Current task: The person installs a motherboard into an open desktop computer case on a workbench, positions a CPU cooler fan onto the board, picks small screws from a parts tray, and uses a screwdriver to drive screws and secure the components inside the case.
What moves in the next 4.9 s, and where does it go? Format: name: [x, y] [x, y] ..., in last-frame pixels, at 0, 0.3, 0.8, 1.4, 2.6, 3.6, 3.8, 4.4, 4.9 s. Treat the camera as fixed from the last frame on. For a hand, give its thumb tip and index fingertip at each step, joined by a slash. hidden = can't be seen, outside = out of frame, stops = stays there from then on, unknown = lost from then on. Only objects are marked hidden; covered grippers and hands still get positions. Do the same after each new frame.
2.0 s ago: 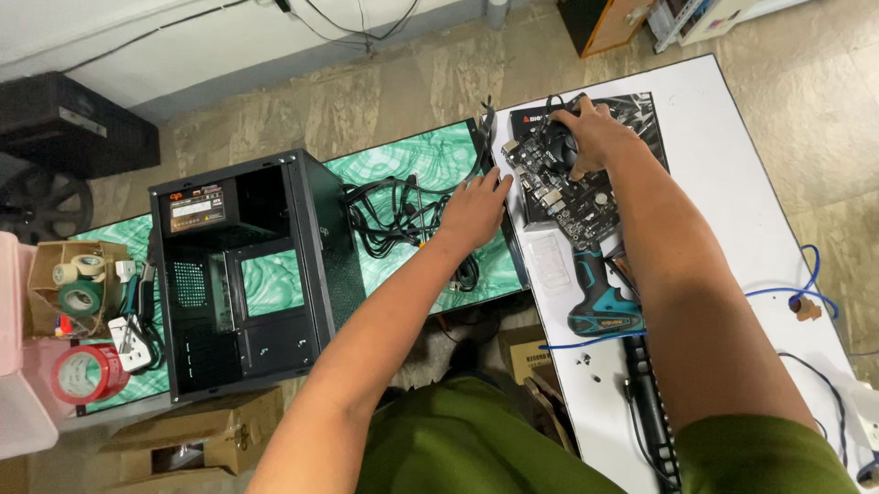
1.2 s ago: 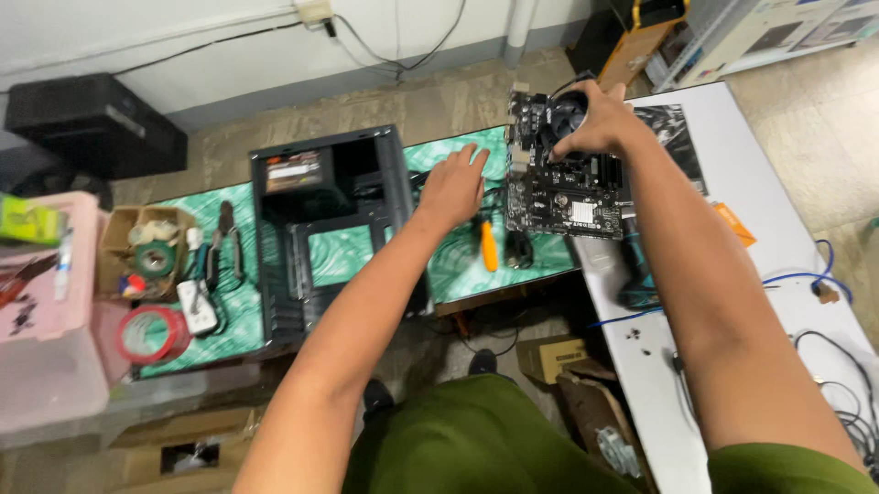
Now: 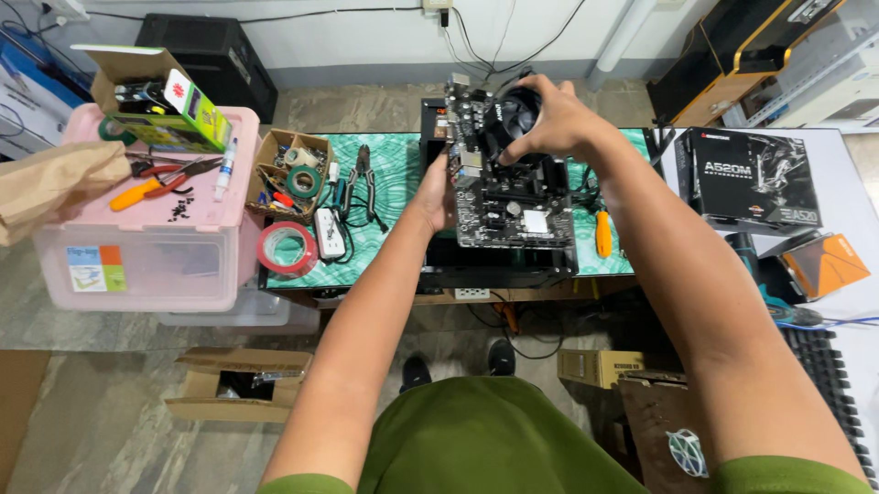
black motherboard with CPU cooler fan: [508, 169] [501, 176] [506, 175] [503, 178] [486, 189] [476, 207] [477, 210] [468, 223] [462, 230]
left hand: [452, 139]/[487, 155] [423, 141]/[482, 130] [446, 137]/[483, 147] [444, 140]/[476, 147] [413, 138]/[419, 137] [420, 174]/[411, 156] [419, 174]/[412, 157] [406, 176]/[402, 162] [405, 178]/[401, 164]
right hand: [509, 165]/[521, 85] [503, 168]/[510, 90] [507, 170]/[511, 84] [502, 172]/[502, 90] [475, 187]/[488, 115] [465, 209]/[492, 140] [462, 216]/[488, 146] [460, 228]/[484, 170] [450, 237]/[470, 179]

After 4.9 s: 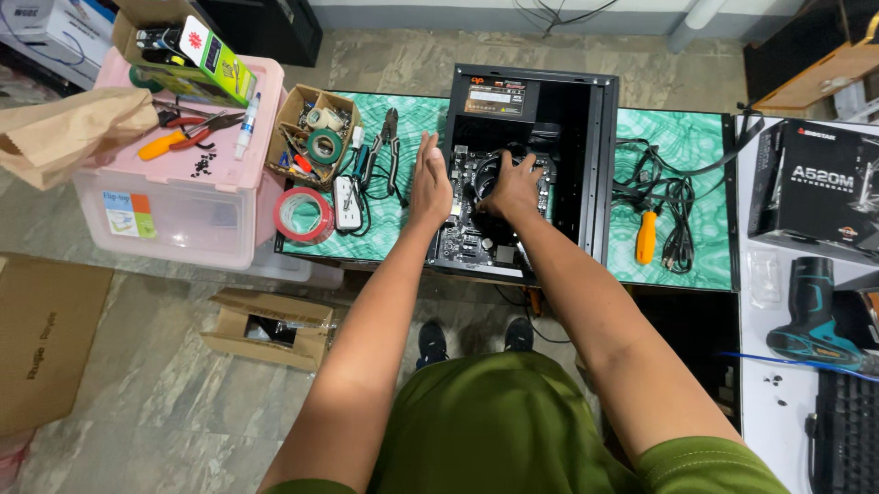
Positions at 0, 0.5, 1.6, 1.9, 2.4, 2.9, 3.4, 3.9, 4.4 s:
right hand: [477, 213]/[507, 152] [476, 214]/[506, 155] [479, 217]/[505, 156] [479, 216]/[505, 154] [479, 217]/[507, 155] [476, 214]/[501, 153] [470, 217]/[510, 150] [472, 218]/[523, 164] [483, 218]/[515, 155]

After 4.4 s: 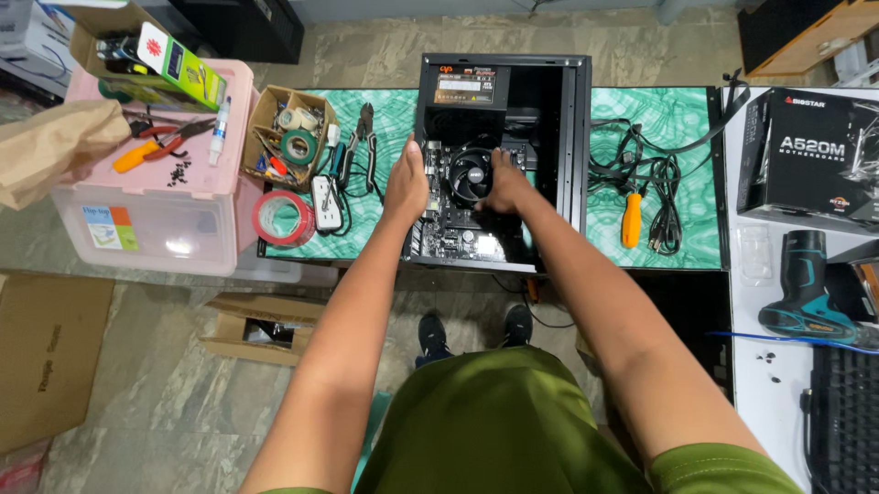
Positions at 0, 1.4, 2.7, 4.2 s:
black motherboard with CPU cooler fan: [470, 203] [472, 202] [476, 195] [490, 173]
left hand: [411, 144]/[412, 132] [421, 143]/[414, 131] [427, 139]/[419, 124] [252, 188]/[205, 159]
right hand: [472, 208]/[501, 142] [488, 178]/[502, 172] [485, 181]/[499, 159] [235, 173]/[222, 145]

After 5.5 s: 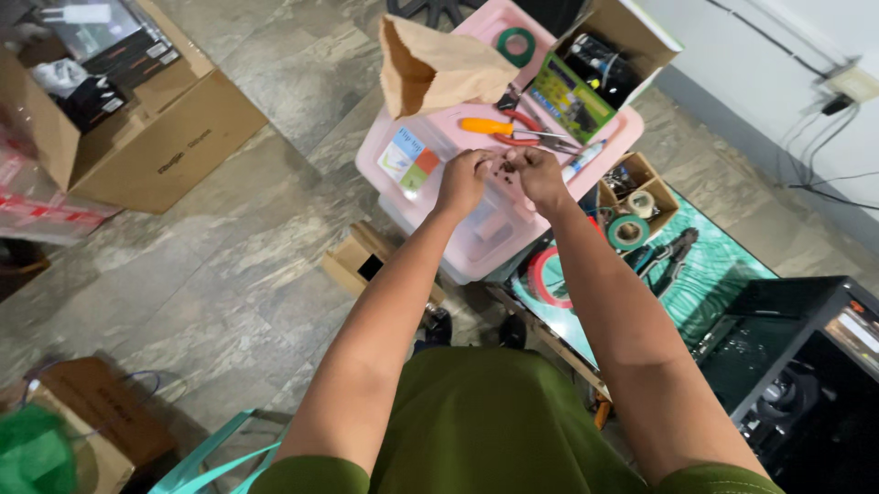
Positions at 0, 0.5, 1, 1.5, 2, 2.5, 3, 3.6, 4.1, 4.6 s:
handful of small black screws: [504, 172] [508, 163] [483, 159] [481, 161] [497, 161] [500, 157] [483, 155] [479, 159] [488, 163] [497, 164]
left hand: [486, 162]/[492, 151] [501, 154]/[504, 143] [496, 152]/[491, 149] [489, 158]/[492, 149] [507, 158]/[512, 150] [511, 157]/[513, 145] [494, 144]/[492, 139] [488, 151]/[492, 145] [498, 158]/[503, 152] [505, 156]/[509, 150]
right hand: [508, 147]/[501, 153] [506, 145]/[503, 157] [537, 169]/[528, 166] [528, 174]/[522, 175] [524, 155]/[521, 154] [515, 154]/[515, 156] [533, 169]/[528, 165] [521, 168]/[516, 162] [524, 153]/[517, 155] [515, 156]/[508, 161]

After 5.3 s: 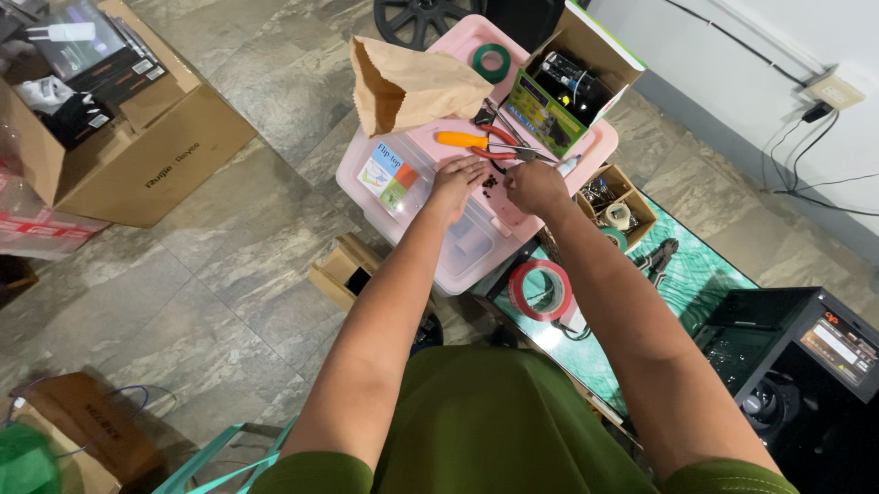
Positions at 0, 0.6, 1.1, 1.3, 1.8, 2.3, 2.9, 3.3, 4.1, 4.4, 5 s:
left hand: [476, 164]/[484, 152] [468, 155]/[479, 153] [464, 153]/[477, 151] [468, 153]/[484, 154] [474, 161]/[476, 154] [469, 159]/[478, 159] [468, 156]/[470, 156] [466, 157]/[472, 156] [457, 147]/[487, 162] stops
right hand: [508, 192]/[506, 187] [503, 181]/[504, 176] [497, 179]/[501, 176] [483, 167]/[481, 162] [492, 174]/[496, 173] [482, 164]/[487, 162] [493, 183]/[491, 178] [497, 171]/[493, 170] [486, 163]/[487, 163] stops

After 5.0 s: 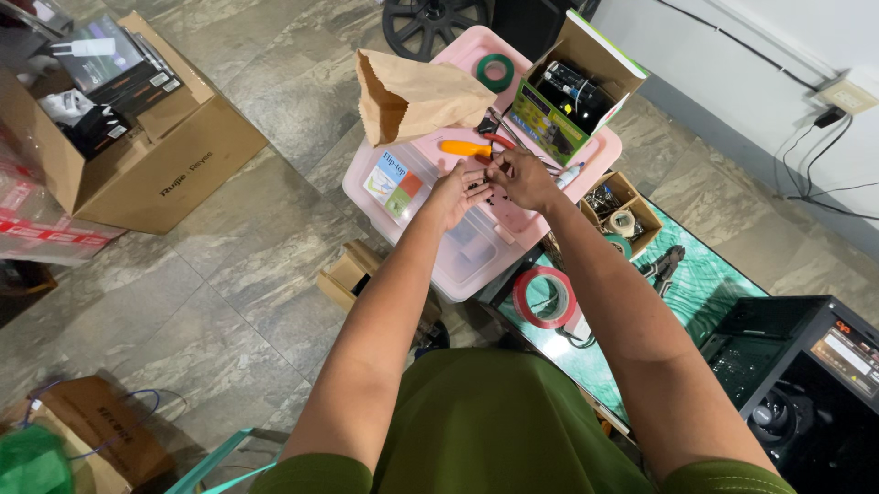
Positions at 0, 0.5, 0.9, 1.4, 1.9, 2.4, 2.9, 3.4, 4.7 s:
handful of small black screws: [474, 185] [461, 184] [461, 185] [475, 186] [499, 187] [525, 189] [599, 227] [670, 291] [760, 451]
left hand: [462, 156]/[490, 170] [471, 171]/[476, 163] [469, 173]/[468, 163] [487, 172]/[495, 167] [509, 163]/[519, 166] [541, 151]/[543, 174] [630, 194]/[611, 213] [711, 270]/[699, 293] [812, 467]/[800, 483]
right hand: [487, 173]/[493, 170] [500, 181]/[497, 178] [496, 173]/[492, 171] [510, 160]/[503, 162] [516, 175]/[515, 171] [586, 181]/[586, 174] [659, 235]/[659, 230] [731, 309]/[734, 301] outside

